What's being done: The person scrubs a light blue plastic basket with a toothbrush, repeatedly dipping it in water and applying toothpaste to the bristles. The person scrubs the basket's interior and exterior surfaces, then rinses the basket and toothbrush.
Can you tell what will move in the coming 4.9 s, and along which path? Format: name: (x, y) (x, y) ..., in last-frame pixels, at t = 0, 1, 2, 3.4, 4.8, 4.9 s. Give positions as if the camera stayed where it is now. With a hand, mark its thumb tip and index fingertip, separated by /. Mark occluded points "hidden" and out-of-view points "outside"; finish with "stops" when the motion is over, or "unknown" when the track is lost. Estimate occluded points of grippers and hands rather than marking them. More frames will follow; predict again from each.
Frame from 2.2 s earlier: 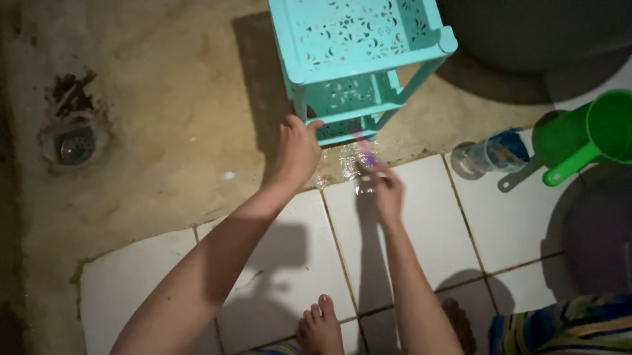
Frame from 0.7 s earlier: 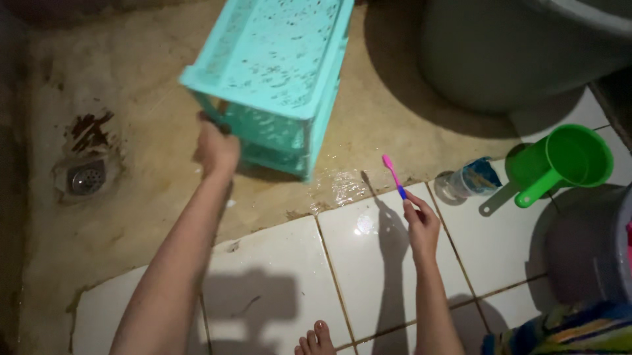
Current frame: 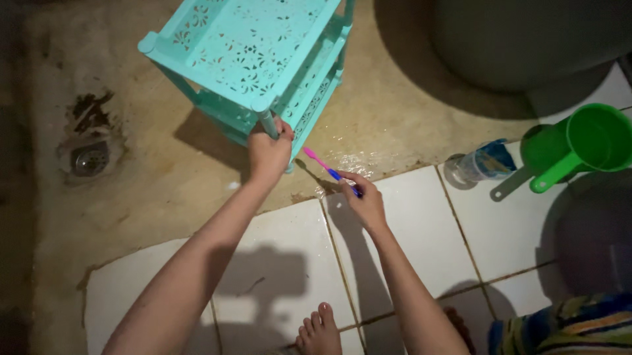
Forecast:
light blue tiered plastic basket rack: (259, 61) (261, 79) (319, 91) (324, 84) (330, 82) (332, 81)
pink and purple toothbrush: (333, 173) (326, 158) (367, 177) hidden (357, 148) (322, 159)
left hand: (285, 130)/(280, 131) (265, 143)/(280, 138) (287, 163)/(285, 153) (290, 152)/(289, 144) stops
right hand: (342, 183)/(340, 174) (333, 170)/(330, 166) (364, 190)/(365, 184) (312, 141)/(315, 120) (350, 151)/(353, 152) (341, 154)/(346, 153)

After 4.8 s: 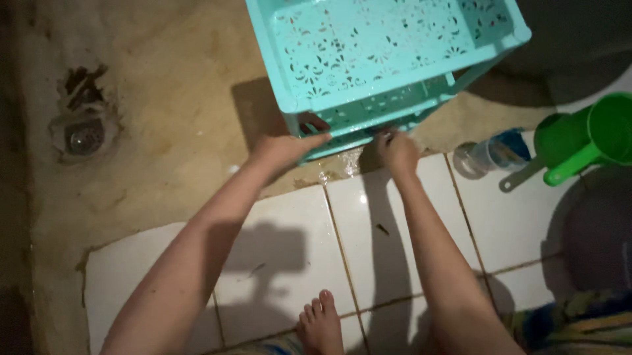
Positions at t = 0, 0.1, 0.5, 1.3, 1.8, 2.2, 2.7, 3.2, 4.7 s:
light blue tiered plastic basket rack: (375, 64) (376, 63) (371, 63) (367, 62) (363, 48) stops
pink and purple toothbrush: (380, 135) (344, 145) (358, 140) (389, 129) (368, 127) (390, 115) (401, 139) (433, 157) (460, 141)
blue sachet: (509, 148) (509, 148) (509, 148) (509, 148) (509, 148) (509, 148) (509, 148) (509, 148) (517, 159)
left hand: (328, 139)/(323, 132) (328, 138)/(322, 128) (327, 141)/(321, 132) (328, 139)/(301, 127) (370, 172)/(358, 167) (370, 128)/(364, 131) (390, 142)/(382, 159) (434, 166)/(434, 168) (454, 155)/(461, 155)
right hand: (373, 138)/(376, 139) (364, 140)/(368, 140) (369, 129)/(374, 129) (389, 130)/(391, 132) (374, 129)/(377, 131) (377, 130)/(382, 133) (405, 144)/(408, 145) (512, 169)/(512, 164) (506, 162)/(540, 126)

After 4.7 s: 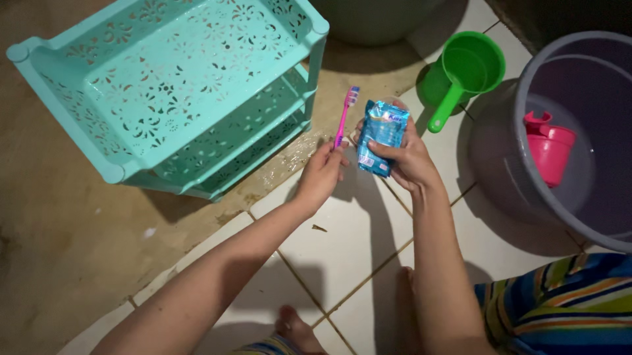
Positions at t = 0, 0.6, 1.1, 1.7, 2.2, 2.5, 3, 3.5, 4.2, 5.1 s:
pink and purple toothbrush: (340, 136) (338, 140) (336, 136) (338, 134) (339, 136) (345, 139) (351, 144) (353, 143) (351, 143) (348, 134)
blue sachet: (382, 138) (417, 87) (424, 85) (386, 138) (390, 131) (393, 128) (392, 115) (390, 110) (392, 115) (388, 126)
left hand: (339, 151)/(347, 148) (338, 154)/(346, 151) (336, 150)/(344, 149) (338, 147)/(347, 145) (340, 150)/(348, 147) (346, 156)/(355, 151) (351, 155)/(362, 154) (353, 158)/(364, 155) (365, 151)/(366, 156) (367, 155)/(359, 149)
right hand: (372, 146)/(388, 103) (415, 82)/(422, 72) (428, 82)/(434, 74) (375, 139)/(372, 117) (376, 128)/(378, 128) (384, 118)/(374, 121) (379, 105)/(378, 118) (376, 99)/(381, 111) (391, 93)/(386, 100) (391, 123)/(392, 115)

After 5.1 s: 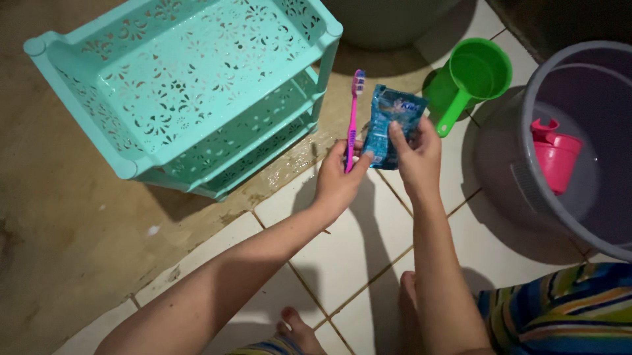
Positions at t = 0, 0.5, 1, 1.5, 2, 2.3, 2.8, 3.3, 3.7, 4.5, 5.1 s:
pink and purple toothbrush: (352, 134) (354, 135) (363, 136) (353, 135) (351, 141) (352, 143) (359, 145) (361, 150) stops
blue sachet: (392, 126) (397, 127) (392, 126) (390, 122) (404, 121) (399, 121) stops
left hand: (371, 155)/(363, 149) (377, 161)/(370, 150) (366, 162)/(365, 159) (379, 152)/(377, 134) (370, 156)/(370, 156) (370, 155)/(371, 158) (375, 157)/(375, 161) (379, 158)/(378, 165) stops
right hand: (395, 124)/(395, 115) (400, 117)/(412, 105) (371, 129)/(399, 104) (389, 115)/(384, 111) (397, 109)/(396, 104) (390, 113)/(393, 103) (391, 100)/(386, 106) (389, 100)/(384, 106) (390, 95)/(387, 106) (388, 94)/(385, 103) (410, 89)/(393, 95)

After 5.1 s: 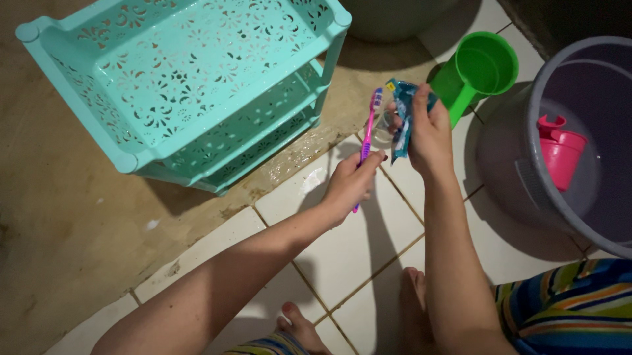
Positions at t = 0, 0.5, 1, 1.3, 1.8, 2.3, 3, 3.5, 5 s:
blue sachet: (405, 115) (403, 120) (402, 115) (407, 116) (402, 118) (406, 115) (401, 121) (408, 114) (409, 103)
right hand: (419, 87)/(400, 93) (409, 94)/(402, 101) (393, 92)/(390, 98) (395, 93)/(393, 99) (415, 84)/(395, 81) (400, 95)/(392, 92) (396, 106)/(387, 84) (394, 99)/(390, 86) (398, 80)/(404, 74)

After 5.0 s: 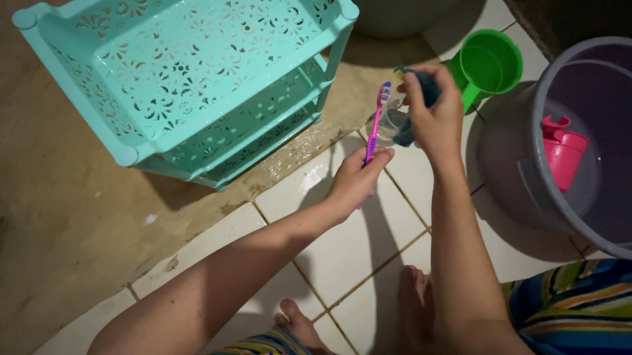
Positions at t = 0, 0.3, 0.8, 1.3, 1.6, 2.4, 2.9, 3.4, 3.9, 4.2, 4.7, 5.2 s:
light blue tiered plastic basket rack: (201, 76) (201, 76) (201, 76) (201, 76) (201, 76) (225, 88) (219, 90) (219, 93) (223, 91) (221, 89) (220, 88) (227, 91)
pink and purple toothbrush: (372, 143) (360, 142) (357, 143) (339, 135) (334, 160) (291, 188) (270, 188) (284, 120) (283, 127) (288, 120) (255, 151) (280, 125)
blue sachet: (417, 101) (431, 94) (426, 100) (404, 121) stops
left hand: (389, 152)/(389, 159) (378, 151)/(378, 155) (373, 151)/(374, 157) (350, 143)/(353, 138) (328, 173)/(297, 148) (200, 176)/(207, 199) (187, 138)/(204, 160) (182, 134)/(197, 166) (183, 132)/(192, 155) (181, 131)/(193, 157) (179, 127)/(192, 148) (181, 130)/(196, 158)
right hand: (407, 76)/(413, 71) (438, 67)/(458, 52) (441, 75)/(463, 61) (367, 142)/(356, 127) (337, 171)/(328, 163) (307, 193)/(304, 185) (289, 189)/(290, 178) (285, 122)/(281, 121) (280, 132)/(275, 125) (296, 130)/(290, 122) (272, 152)/(267, 145) (279, 126)/(283, 124)

